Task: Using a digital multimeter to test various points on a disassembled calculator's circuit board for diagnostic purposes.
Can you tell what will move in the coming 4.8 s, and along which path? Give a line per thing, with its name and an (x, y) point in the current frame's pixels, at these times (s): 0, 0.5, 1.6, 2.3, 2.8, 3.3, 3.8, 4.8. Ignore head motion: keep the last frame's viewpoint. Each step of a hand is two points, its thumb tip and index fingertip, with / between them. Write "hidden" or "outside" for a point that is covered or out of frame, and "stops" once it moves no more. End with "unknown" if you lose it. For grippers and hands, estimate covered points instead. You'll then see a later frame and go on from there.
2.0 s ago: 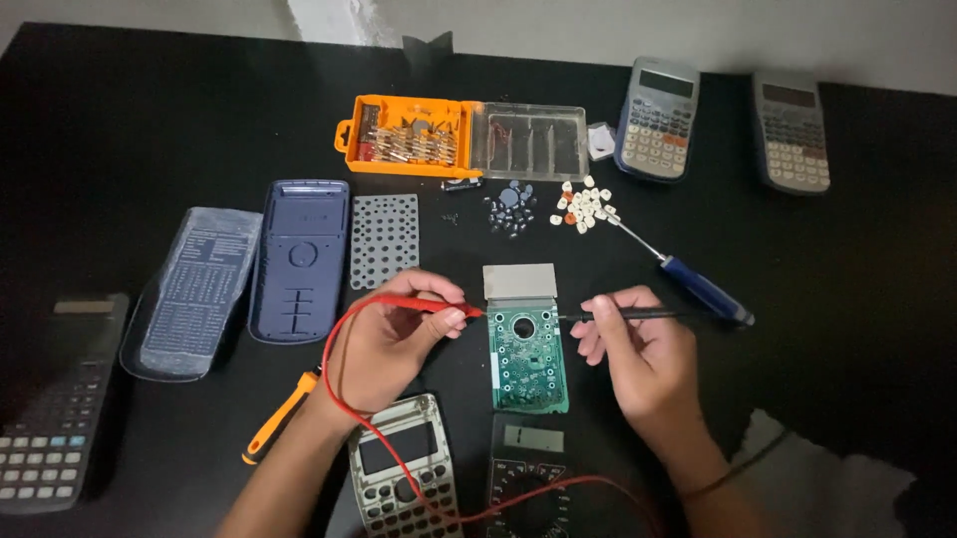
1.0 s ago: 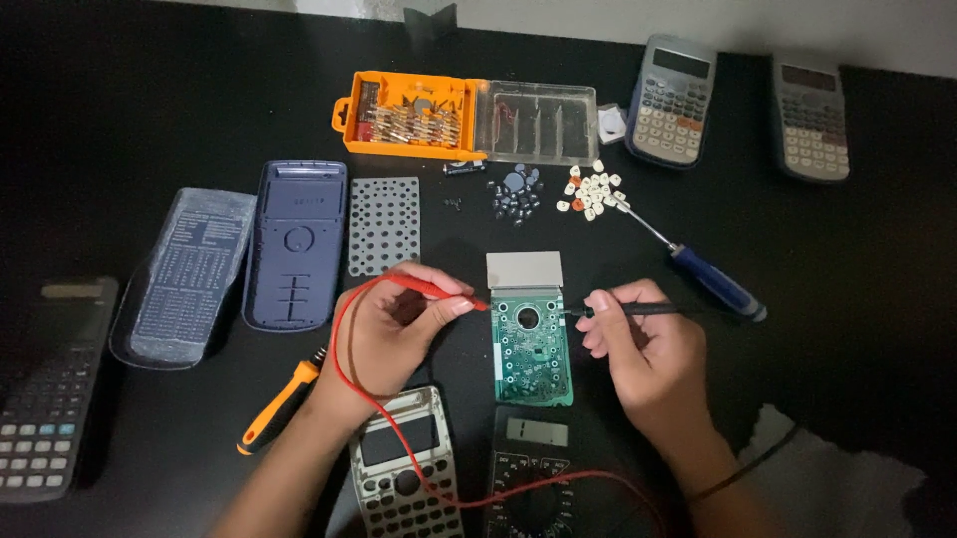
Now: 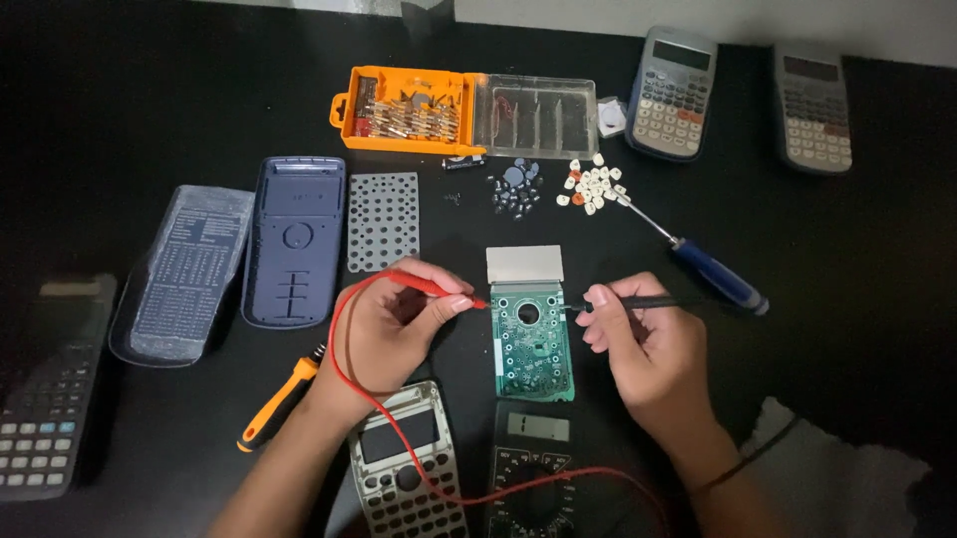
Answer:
left hand: (475, 299)/(461, 285) (471, 299)/(459, 286) (476, 299)/(468, 299) (481, 296)/(476, 302) (483, 300)/(481, 308) stops

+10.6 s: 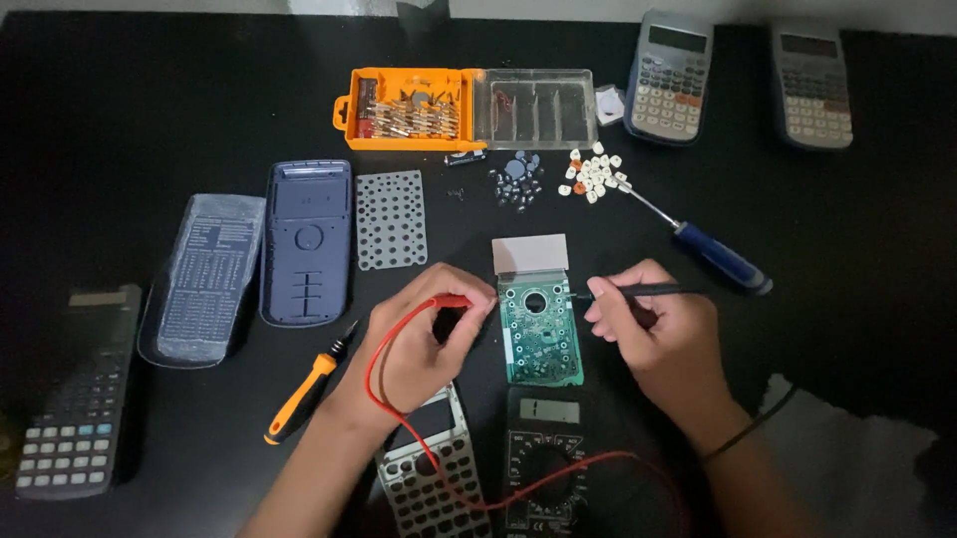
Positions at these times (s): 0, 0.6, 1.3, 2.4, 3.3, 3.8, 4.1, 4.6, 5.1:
red multimeter probe: (458, 302) (458, 301) (458, 301) (466, 358) (540, 521) (517, 526) (431, 397) (441, 268) (451, 271)
black multimeter probe: (631, 291) (632, 289) (632, 289) (666, 324) (643, 499) (640, 492) (726, 345) (652, 273) (639, 282)
left hand: (487, 303)/(488, 308) (487, 302)/(491, 307) (487, 302)/(491, 307) (498, 358)/(520, 356) (554, 482)/(546, 453) (515, 501)/(543, 462) (460, 391)/(502, 320) (465, 275)/(467, 249) (478, 281)/(478, 274)
right hand: (594, 284)/(597, 291) (595, 286)/(595, 294) (594, 285)/(594, 293) (626, 296)/(587, 298) (584, 516)/(604, 514) (587, 496)/(596, 502) (711, 357)/(677, 271) (629, 265)/(601, 263) (620, 269)/(596, 286)

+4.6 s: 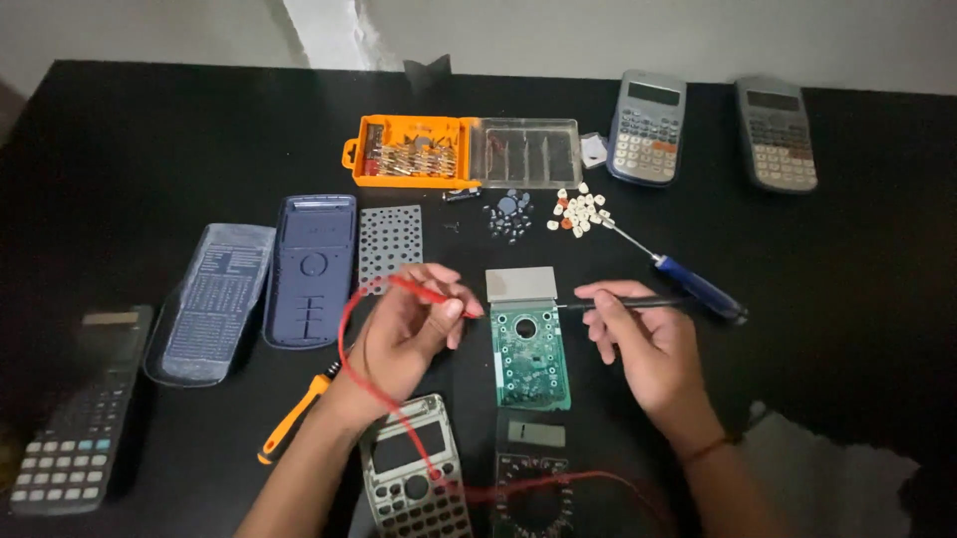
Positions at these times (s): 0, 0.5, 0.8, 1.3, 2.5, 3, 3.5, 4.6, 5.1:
red multimeter probe: (432, 296) (441, 298) (440, 298) (443, 300) (443, 303) (443, 302) (443, 302) (469, 315) (483, 319)
black multimeter probe: (628, 303) (615, 310) (611, 313) (612, 313) (607, 314) (609, 315) (608, 315) (596, 312) (572, 306)
left hand: (454, 302)/(457, 279) (466, 308)/(466, 301) (461, 303)/(469, 296) (463, 305)/(469, 296) (472, 307)/(470, 299) (461, 306)/(468, 300) (463, 307)/(468, 300) (497, 320)/(486, 327) (506, 329)/(503, 330)
right hand: (606, 295)/(582, 294) (597, 298)/(577, 314) (594, 301)/(574, 317) (589, 306)/(573, 317) (588, 304)/(577, 321) (586, 312)/(575, 316) (587, 311)/(575, 317) (571, 305)/(571, 312) (545, 306)/(559, 310)

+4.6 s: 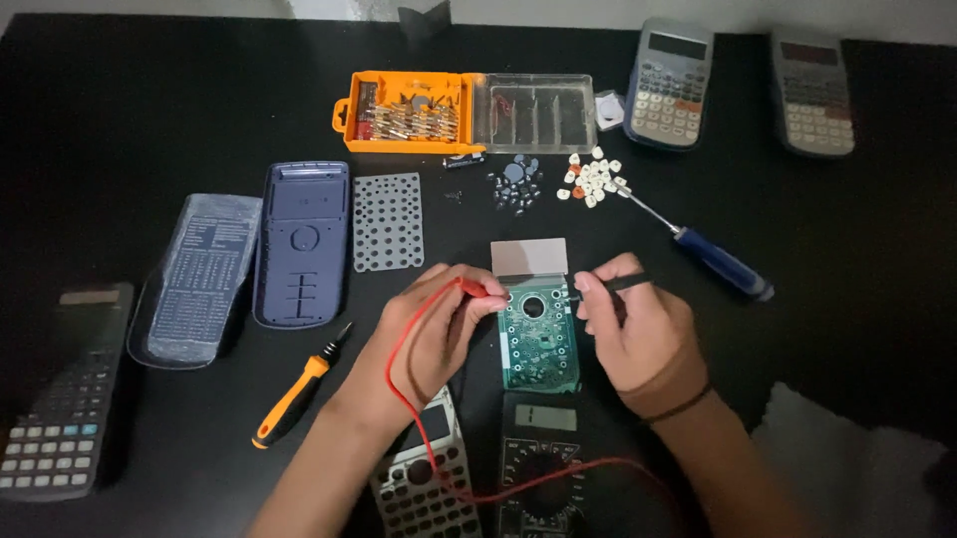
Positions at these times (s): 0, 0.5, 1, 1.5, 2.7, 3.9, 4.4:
red multimeter probe: (476, 290) (491, 295) (511, 290) (523, 288) (513, 289) (457, 280) (452, 280)
black multimeter probe: (613, 285) (587, 279) (552, 297) (552, 291) (562, 293) (624, 285) (624, 286)
left hand: (507, 296)/(494, 304) (517, 307)/(513, 308) (514, 304)/(522, 301) (520, 307)/(536, 298) (520, 314)/(532, 293) (482, 289)/(492, 279) (476, 293)/(488, 284)
right hand: (586, 278)/(585, 286) (558, 280)/(572, 284) (537, 304)/(565, 305) (551, 304)/(571, 309) (544, 303)/(567, 314) (584, 293)/(577, 296) (586, 291)/(574, 292)

